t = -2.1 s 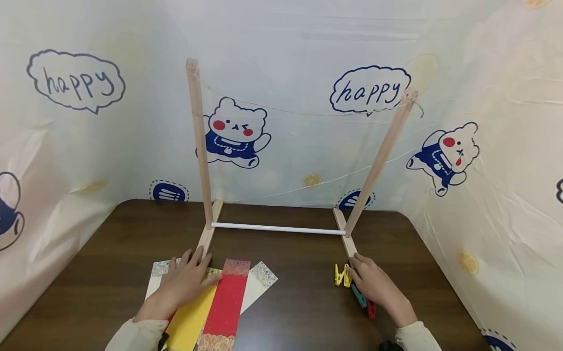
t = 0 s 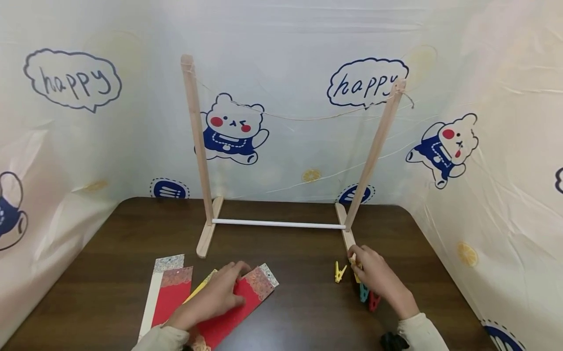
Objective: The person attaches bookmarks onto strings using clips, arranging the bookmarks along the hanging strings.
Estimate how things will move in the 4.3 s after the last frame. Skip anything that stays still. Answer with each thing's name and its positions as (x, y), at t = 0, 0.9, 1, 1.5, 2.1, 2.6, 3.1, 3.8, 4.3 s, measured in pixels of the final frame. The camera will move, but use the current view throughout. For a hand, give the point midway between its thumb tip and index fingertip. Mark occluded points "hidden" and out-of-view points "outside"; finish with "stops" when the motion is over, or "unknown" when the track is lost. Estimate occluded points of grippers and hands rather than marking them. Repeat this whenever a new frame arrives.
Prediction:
red bookmark with patterned ends: (234, 310) (234, 285) (233, 281) (222, 261) (205, 252) (194, 241) (191, 214) (190, 191) (189, 165)
yellow plastic clip: (355, 262) (355, 254) (353, 254) (350, 241) (343, 222) (334, 213) (321, 195) (294, 168) (266, 130)
left hand: (242, 288) (237, 256) (234, 253) (221, 234) (202, 225) (189, 213) (184, 188) (183, 162) (181, 136)
right hand: (342, 262) (344, 252) (342, 251) (338, 239) (330, 222) (323, 212) (309, 197) (285, 170) (257, 129)

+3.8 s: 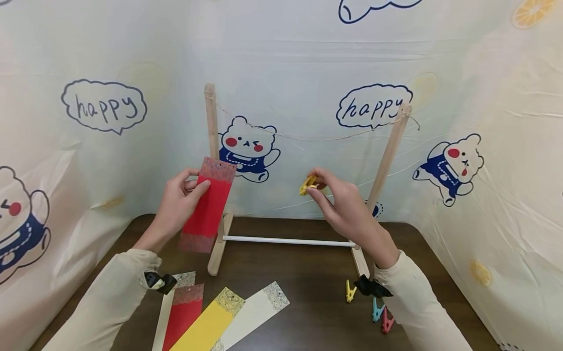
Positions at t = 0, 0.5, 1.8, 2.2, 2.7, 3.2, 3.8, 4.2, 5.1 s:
red bookmark with patterned ends: (208, 206) (208, 181) (210, 162) (211, 160) (212, 157) (212, 156) (211, 157) (208, 157) (210, 151)
yellow plastic clip: (309, 184) (285, 149) (237, 104) (233, 106) (236, 106) (236, 104) (235, 103) (232, 109) (229, 109)
left hand: (202, 178) (201, 154) (203, 133) (204, 130) (206, 126) (206, 124) (204, 121) (199, 129) (177, 155)
right hand: (299, 186) (274, 148) (228, 94) (226, 94) (229, 94) (230, 93) (231, 92) (233, 99) (267, 124)

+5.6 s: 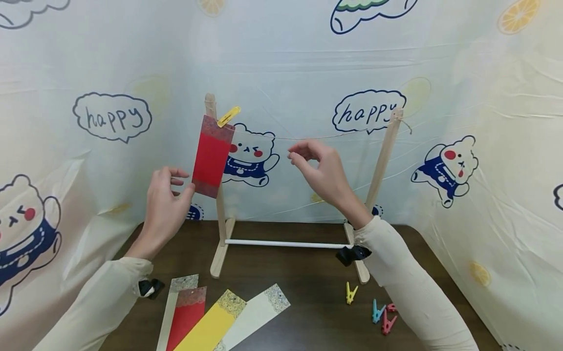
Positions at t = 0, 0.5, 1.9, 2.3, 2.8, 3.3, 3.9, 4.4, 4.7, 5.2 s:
pinkish-red plastic clip: (391, 308) (391, 308) (391, 308) (391, 308) (391, 308) (391, 308) (398, 306) (398, 305) (398, 307) (399, 299)
left hand: (180, 179) (185, 209) (198, 279) (195, 297) (197, 309) (207, 319) (208, 329) (204, 323) (202, 312) (199, 304)
right hand: (281, 152) (293, 180) (358, 255) (378, 275) (396, 284) (404, 290) (396, 304) (395, 308) (397, 311) (396, 306)

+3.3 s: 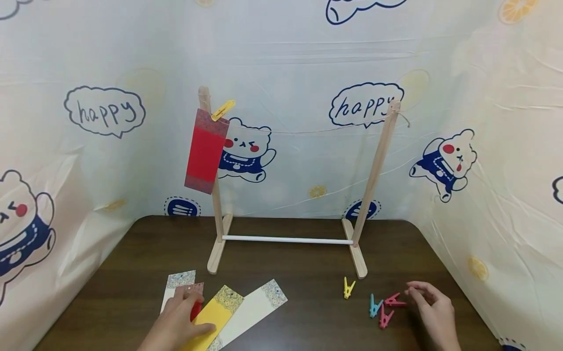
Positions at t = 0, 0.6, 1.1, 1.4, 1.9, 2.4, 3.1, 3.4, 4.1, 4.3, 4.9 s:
yellow bookmark with patterned ends: (212, 321) (213, 321) (212, 322) (207, 319) (203, 313) (204, 309) (209, 305) (209, 298) (211, 290) (213, 288) (218, 276)
pinkish-red plastic clip: (394, 300) (395, 301) (395, 300) (395, 302) (396, 294) (397, 294) (399, 282) (396, 273) (386, 258) (382, 254) (368, 244)
left hand: (204, 316) (204, 325) (200, 320) (198, 308) (195, 300) (197, 291) (200, 286) (199, 281) (200, 276) (202, 273) (207, 264)
right hand: (401, 286) (394, 299) (392, 303) (394, 306) (393, 301) (395, 296) (394, 280) (390, 273) (381, 257) (377, 255) (363, 245)

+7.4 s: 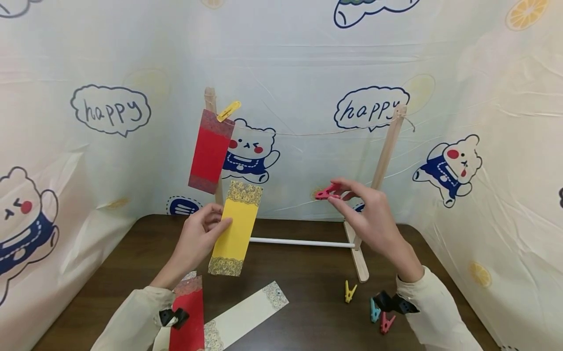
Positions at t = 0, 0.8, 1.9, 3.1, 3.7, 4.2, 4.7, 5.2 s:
yellow bookmark with patterned ends: (236, 228) (238, 212) (246, 189) (252, 174) (248, 181) stops
pinkish-red plastic clip: (327, 193) (314, 172) (275, 134) (259, 116) (257, 117) (255, 120) (254, 124) (256, 132)
left hand: (222, 217) (225, 204) (229, 178) (235, 162) (232, 169) stops
right hand: (323, 191) (308, 169) (266, 128) (248, 105) (245, 106) (242, 109) (241, 114) (245, 121)

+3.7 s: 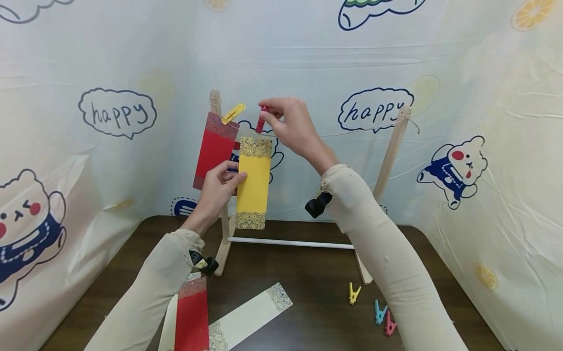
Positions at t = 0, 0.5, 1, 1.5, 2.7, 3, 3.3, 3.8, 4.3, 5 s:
pinkish-red plastic clip: (262, 119) (259, 122) (259, 126) (261, 134) (260, 140) stops
left hand: (237, 171) (236, 170) (235, 169) (235, 172) (229, 202) (232, 212) (230, 222) (223, 244) (219, 264) (237, 291)
right hand: (250, 108) (247, 112) (246, 116) (250, 123) (281, 161) (290, 176) (296, 193) (312, 220) (325, 246) (378, 276)

